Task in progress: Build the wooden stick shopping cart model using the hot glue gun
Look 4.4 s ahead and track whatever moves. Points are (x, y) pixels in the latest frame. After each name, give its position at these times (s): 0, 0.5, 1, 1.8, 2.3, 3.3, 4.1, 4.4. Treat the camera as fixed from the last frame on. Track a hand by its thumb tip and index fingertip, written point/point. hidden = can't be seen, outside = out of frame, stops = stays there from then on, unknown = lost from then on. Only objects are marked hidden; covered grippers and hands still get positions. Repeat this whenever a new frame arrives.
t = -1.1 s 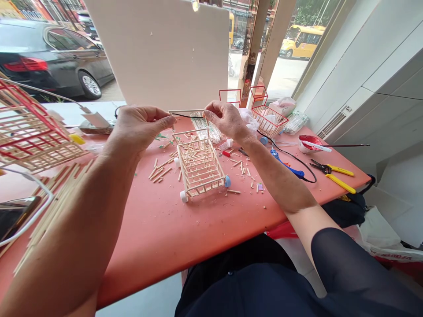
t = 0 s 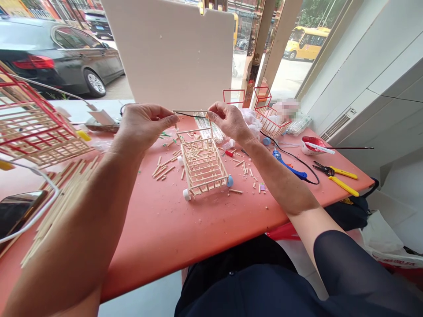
left hand: (179, 119)/(178, 119) (179, 122)/(178, 123) (179, 125)/(177, 126) (180, 125)/(179, 125) (180, 126)/(178, 127) (181, 123)/(180, 125) (182, 139)/(179, 138) (183, 138)/(180, 138)
right hand: (205, 113)/(206, 117) (204, 115)/(206, 118) (204, 115)/(206, 118) (214, 129)/(211, 129) (210, 134)/(210, 136) (171, 115)/(176, 113) (177, 116)/(175, 117) (177, 115)/(175, 116)

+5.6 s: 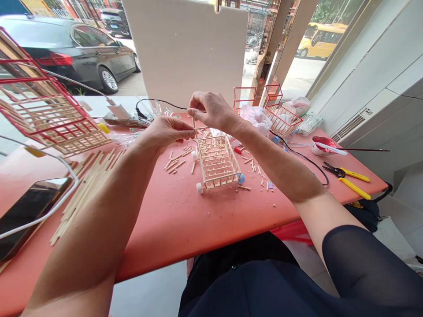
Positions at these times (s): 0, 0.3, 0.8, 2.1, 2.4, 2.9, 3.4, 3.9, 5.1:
left hand: (198, 135)/(194, 135) (198, 136)/(195, 134) (198, 136)/(195, 134) (200, 121)/(199, 123) (200, 122)/(199, 122) (200, 122)/(199, 122) (204, 124)/(200, 122) (204, 123)/(202, 124) (200, 121)/(200, 122)
right hand: (189, 112)/(189, 113) (189, 115)/(192, 117) (192, 119)/(195, 120) (225, 117)/(222, 124) (224, 122)/(223, 130) (221, 118)/(219, 123) (217, 119)/(222, 124) (219, 117)/(223, 122) (221, 116)/(225, 122)

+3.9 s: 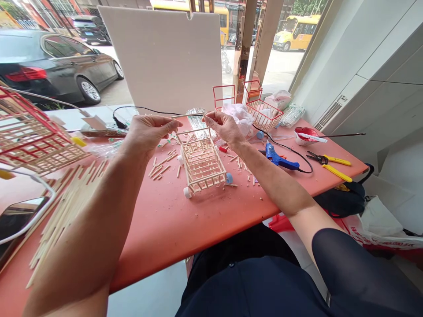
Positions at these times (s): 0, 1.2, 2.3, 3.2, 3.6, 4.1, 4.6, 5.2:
left hand: (182, 124)/(180, 126) (178, 123)/(179, 124) (194, 124)/(197, 127) (196, 130)/(203, 138) (195, 131)/(200, 140) (194, 132)/(202, 139) (194, 130)/(200, 141) (162, 109)/(164, 109)

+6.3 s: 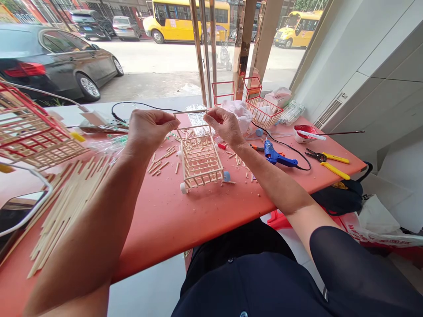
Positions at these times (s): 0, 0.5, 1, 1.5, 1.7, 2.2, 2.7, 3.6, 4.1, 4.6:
right hand: (197, 115)/(204, 120) (198, 115)/(204, 119) (196, 114)/(204, 121) (196, 115)/(204, 121) (196, 115)/(203, 120) (197, 114)/(204, 120) (198, 115)/(203, 120) (205, 115)/(208, 118) stops

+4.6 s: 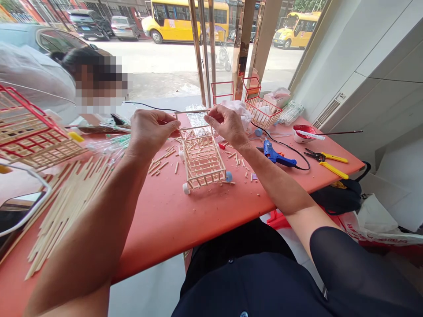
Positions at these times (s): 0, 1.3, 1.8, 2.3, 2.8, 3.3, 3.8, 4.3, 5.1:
right hand: (204, 116)/(208, 119) (205, 117)/(209, 122) (206, 115)/(213, 123) stops

